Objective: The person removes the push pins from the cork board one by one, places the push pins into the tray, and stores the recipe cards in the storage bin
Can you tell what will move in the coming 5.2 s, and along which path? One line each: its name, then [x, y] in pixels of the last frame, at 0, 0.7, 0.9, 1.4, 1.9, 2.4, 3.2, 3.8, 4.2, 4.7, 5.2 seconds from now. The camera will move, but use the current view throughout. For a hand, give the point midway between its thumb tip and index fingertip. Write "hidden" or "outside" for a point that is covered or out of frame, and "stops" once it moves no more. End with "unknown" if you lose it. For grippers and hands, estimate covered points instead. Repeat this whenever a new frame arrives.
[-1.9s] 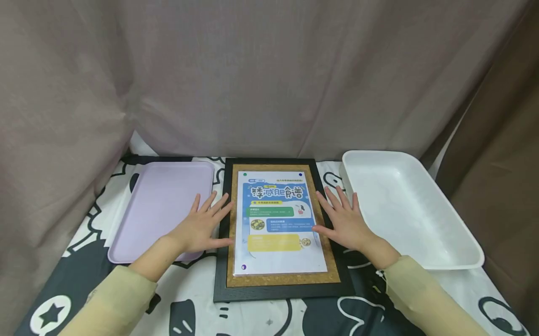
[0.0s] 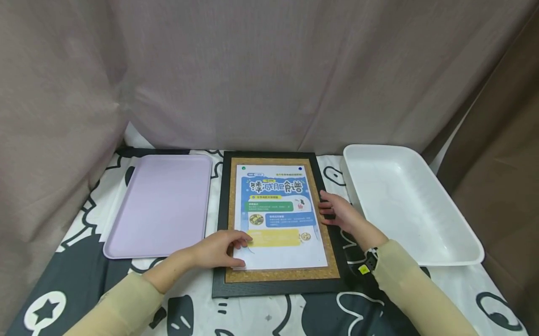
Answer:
purple push pin: [242, 263] [242, 263] [242, 260] hidden hidden hidden [240, 231] [222, 213] [208, 201] [197, 191] [190, 188]
left hand: [258, 253] [254, 258] [253, 260] [253, 260] [252, 259] [251, 259] [247, 231] [231, 211] [217, 201] [205, 190] [197, 188]
right hand: [329, 195] [323, 210] stops

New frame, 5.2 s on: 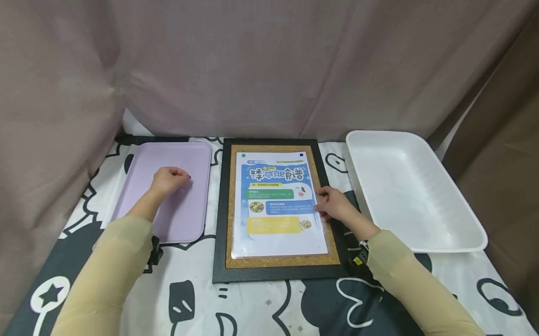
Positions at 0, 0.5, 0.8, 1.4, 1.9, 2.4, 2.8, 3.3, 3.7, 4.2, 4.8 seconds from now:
green push pin: [243, 155] [243, 155] [243, 155] [243, 155] [243, 155] [243, 155] hidden hidden hidden [234, 157] [227, 164]
left hand: [197, 177] [195, 179] [194, 179] [195, 162] [225, 145] [248, 155] [252, 157] [251, 158] [251, 161] [244, 159] [235, 164]

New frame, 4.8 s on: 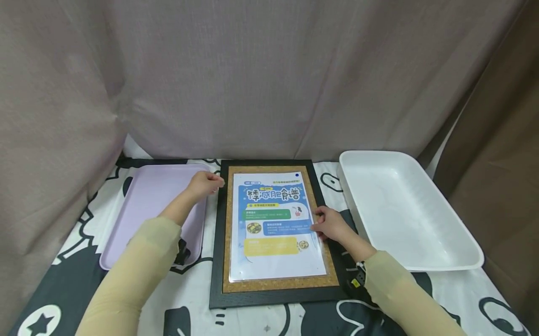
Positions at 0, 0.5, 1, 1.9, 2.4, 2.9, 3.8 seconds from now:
green push pin: [224, 183] [214, 186] [199, 189] [181, 202] [179, 208] stops
left hand: [232, 182] [222, 186] [208, 190] [189, 201] [187, 206] [189, 208] [194, 192]

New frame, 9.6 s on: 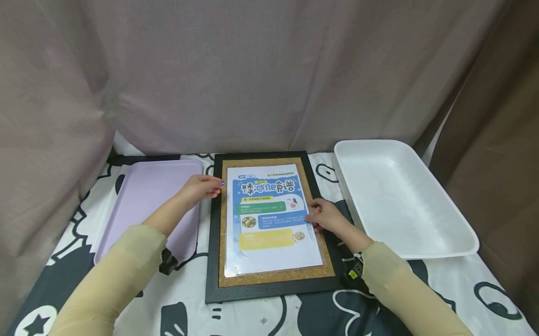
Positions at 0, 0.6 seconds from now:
blue push pin: [223, 183] [213, 188]

